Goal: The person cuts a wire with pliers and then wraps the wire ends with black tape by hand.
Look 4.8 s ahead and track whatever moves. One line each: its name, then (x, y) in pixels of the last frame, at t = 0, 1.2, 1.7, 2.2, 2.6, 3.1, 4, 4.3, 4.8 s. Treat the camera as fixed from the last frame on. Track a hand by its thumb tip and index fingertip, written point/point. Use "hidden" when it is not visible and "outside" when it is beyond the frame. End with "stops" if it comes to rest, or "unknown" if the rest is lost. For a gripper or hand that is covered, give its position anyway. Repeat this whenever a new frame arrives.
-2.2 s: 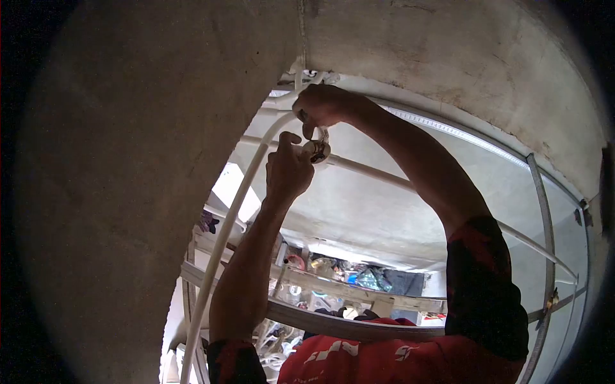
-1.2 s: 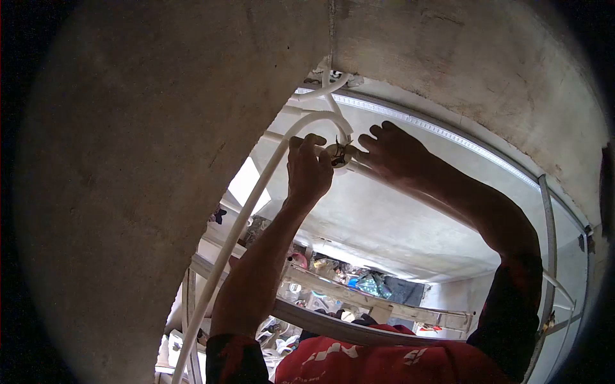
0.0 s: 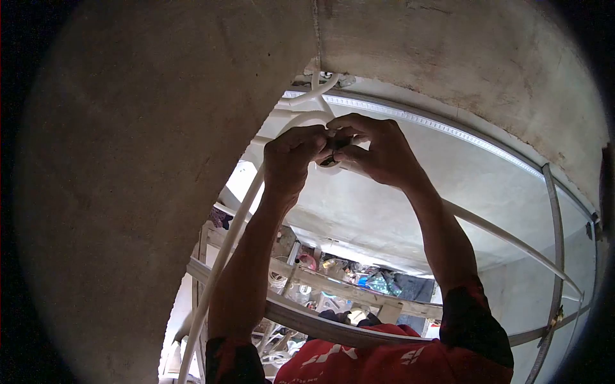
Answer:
roll of black electrical tape: (338, 143) (349, 154) (349, 155) (351, 157) (353, 159) (356, 160) (367, 171) (365, 172) (356, 169)
left hand: (320, 136)/(323, 129) (342, 154)/(342, 141) (339, 153)/(337, 141) (344, 161)/(337, 149) (345, 159)/(339, 147) (346, 161)/(341, 152) (350, 162)/(352, 170) (348, 163)/(349, 170) (345, 170)/(343, 158)
right hand: (335, 150)/(332, 129) (361, 162)/(362, 148) (359, 164)/(360, 151) (358, 169)/(357, 157) (362, 171)/(360, 159) (363, 172)/(363, 161) (380, 176)/(373, 163) (380, 173)/(378, 166) (368, 172)/(368, 170)

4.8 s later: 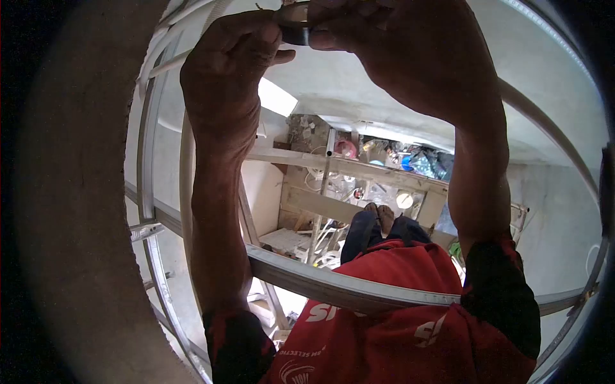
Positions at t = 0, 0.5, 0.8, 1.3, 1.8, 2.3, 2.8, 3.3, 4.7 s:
roll of black electrical tape: (296, 24) (301, 30) (295, 34) (295, 17) (308, 15) (307, 7) (318, 25) (284, 48) outside
left hand: (273, 34)/(273, 16) (278, 32)/(275, 27) (271, 29)/(275, 23) (260, 20)/(274, 21) (269, 15)/(288, 21) (263, 8)/(283, 9) (278, 26)/(283, 35) (243, 14)/(251, 28) (237, 4)/(238, 11)
right hand: (318, 21)/(322, 19) (313, 33)/(318, 23) (306, 25)/(312, 20) (322, 15)/(314, 1) (337, 15)/(332, 0) (338, 14)/outside (345, 30)/(344, 15) (318, 66)/(308, 44) outside

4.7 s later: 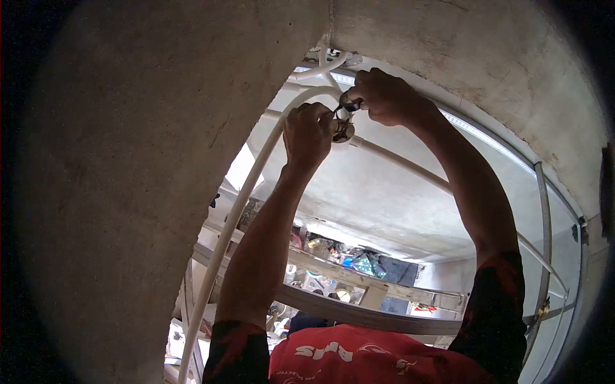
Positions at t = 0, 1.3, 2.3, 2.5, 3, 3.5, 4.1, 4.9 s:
roll of black electrical tape: (351, 102) (346, 115) (331, 105) (331, 104) (333, 99) hidden hidden hidden
left hand: (330, 109)/(325, 113) (337, 116)/(336, 116) (341, 114)/(333, 116) (341, 110)/(332, 115) (342, 111)/(334, 114) (333, 112)/(333, 116) (315, 109)/(308, 94) (324, 111)/(319, 109)
right hand: (367, 104)/(349, 99) (360, 114)/(350, 108) (343, 112)/(333, 97) (345, 107)/(334, 96) (344, 109)/(339, 101) (363, 111)/(358, 107) (317, 124)/(341, 122) (335, 113)/(335, 110)

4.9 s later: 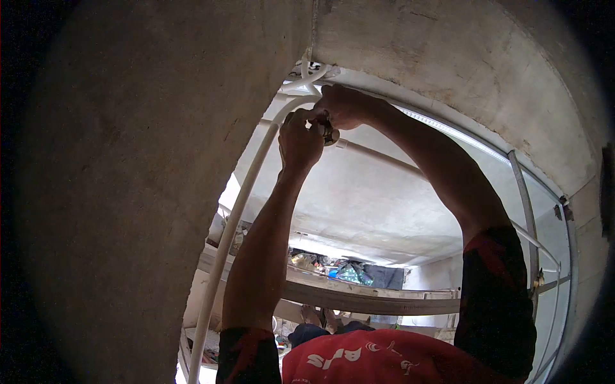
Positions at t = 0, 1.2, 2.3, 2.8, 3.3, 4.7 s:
left hand: (313, 116)/(308, 115) (292, 106)/(292, 104) (325, 121)/(309, 118) (296, 111)/(296, 103) (294, 103)/(295, 101) (326, 118)/(319, 122)
right hand: (321, 118)/(321, 116) (308, 125)/(319, 123) (330, 120)/(340, 106) (323, 121)/(333, 119) (315, 128)/(317, 111) (328, 118)/(337, 113)

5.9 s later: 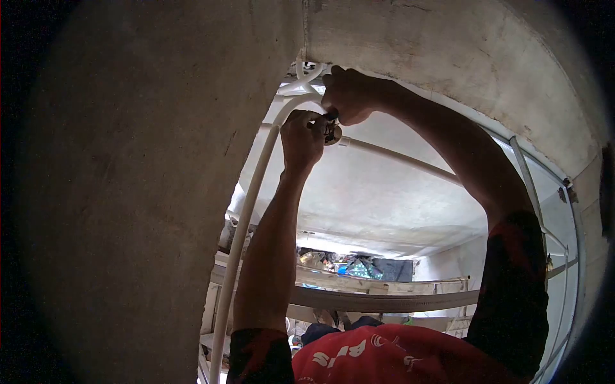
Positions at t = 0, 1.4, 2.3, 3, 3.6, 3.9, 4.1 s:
roll of black electrical tape: (331, 115) hidden hidden hidden (438, 268) stops
left hand: (324, 118)/(318, 116) (311, 112)/(302, 106) (325, 112)/(321, 115) (322, 115)/(322, 117) (326, 105)/(323, 118) (327, 108)/(323, 121) (325, 113)/(323, 122)
right hand: (338, 111)/(330, 103) (311, 124)/(319, 120) (333, 114)/(340, 102) (335, 167)/(340, 157) (425, 277)/(427, 260) (431, 273)/(433, 255) (432, 277)/(435, 259)

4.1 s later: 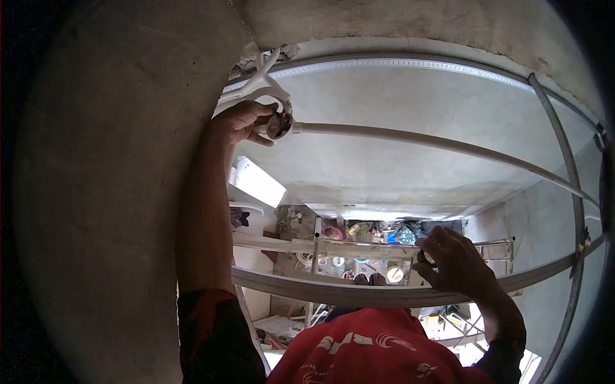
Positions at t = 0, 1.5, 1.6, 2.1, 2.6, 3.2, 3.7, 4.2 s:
roll of black electrical tape: (425, 257) (427, 259) (426, 260) (426, 259) (406, 218) (317, 137) (317, 148) (297, 111)
left hand: (275, 103)/(281, 110) (277, 124)/(284, 123) (277, 123)/(284, 122) (272, 119)/(273, 114) (272, 119)/(273, 119) (305, 141)/(308, 135) (291, 131)/(289, 133) (266, 120)/(264, 121)
right hand: (419, 267)/(422, 246) (423, 267)/(428, 246) (422, 266)/(427, 247) (421, 266)/(425, 244) (403, 229)/(408, 210) (324, 148)/(319, 134) (324, 163)/(312, 150) (309, 112)/(297, 108)

